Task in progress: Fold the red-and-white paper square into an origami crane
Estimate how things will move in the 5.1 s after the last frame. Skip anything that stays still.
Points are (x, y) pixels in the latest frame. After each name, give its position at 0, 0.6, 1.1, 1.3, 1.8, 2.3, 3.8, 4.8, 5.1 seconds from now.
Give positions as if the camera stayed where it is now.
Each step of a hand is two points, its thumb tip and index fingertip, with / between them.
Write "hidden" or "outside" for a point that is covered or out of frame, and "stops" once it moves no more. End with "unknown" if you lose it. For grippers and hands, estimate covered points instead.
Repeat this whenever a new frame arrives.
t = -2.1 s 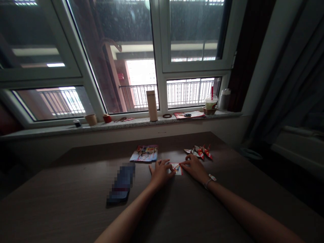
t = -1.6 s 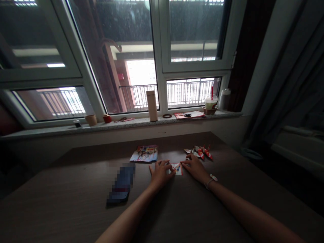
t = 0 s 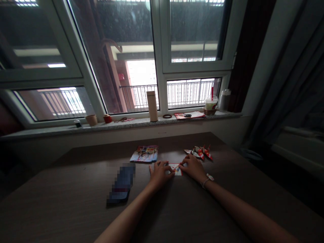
right hand: (180, 165)/(181, 165) (178, 172)/(181, 165) (176, 174)/(181, 165) (176, 175)/(181, 165) (182, 167)/(180, 166) (179, 168)/(181, 169) (180, 167)/(182, 165) (181, 165)/(179, 164) (178, 176)/(177, 169)

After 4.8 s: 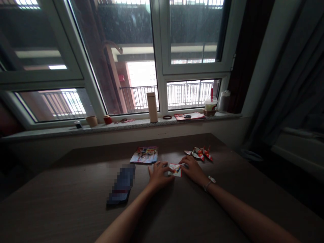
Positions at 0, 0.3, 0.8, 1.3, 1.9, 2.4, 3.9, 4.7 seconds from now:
red-and-white origami paper: (175, 170) (175, 170) (175, 169) (174, 167) (177, 163) (177, 172) stops
left hand: (174, 178)/(174, 173) (173, 176)/(174, 173) (172, 172)/(173, 171) (171, 171)/(171, 164) (170, 170)/(169, 161) (172, 174)/(173, 169) (175, 176)/(174, 169) (176, 179)/(176, 170)
right hand: (182, 166)/(179, 165) (178, 177)/(177, 170) (178, 176)/(176, 169) (179, 167)/(176, 166) (182, 161)/(182, 165) (181, 170)/(178, 167) (186, 173)/(178, 169) (180, 169)/(181, 171)

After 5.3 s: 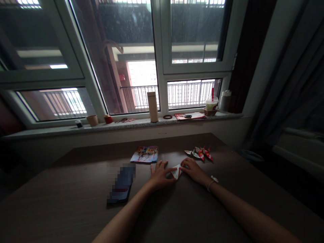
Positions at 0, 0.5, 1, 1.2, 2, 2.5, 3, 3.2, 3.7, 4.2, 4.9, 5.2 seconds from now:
left hand: (176, 182)/(176, 170) (176, 179)/(176, 170) (177, 175)/(175, 171) stops

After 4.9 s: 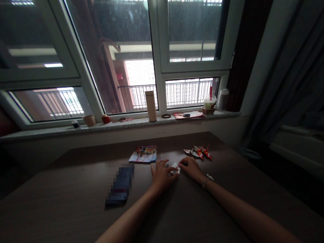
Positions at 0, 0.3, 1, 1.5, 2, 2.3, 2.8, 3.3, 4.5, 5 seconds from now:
right hand: (180, 164)/(180, 165) (183, 164)/(182, 165) (181, 166)/(180, 164) (181, 164)/(180, 164) (181, 166)/(180, 167) (181, 167)/(179, 167) (180, 170)/(179, 166) (180, 172)/(179, 167) (180, 171)/(179, 166) (179, 178)/(179, 167)

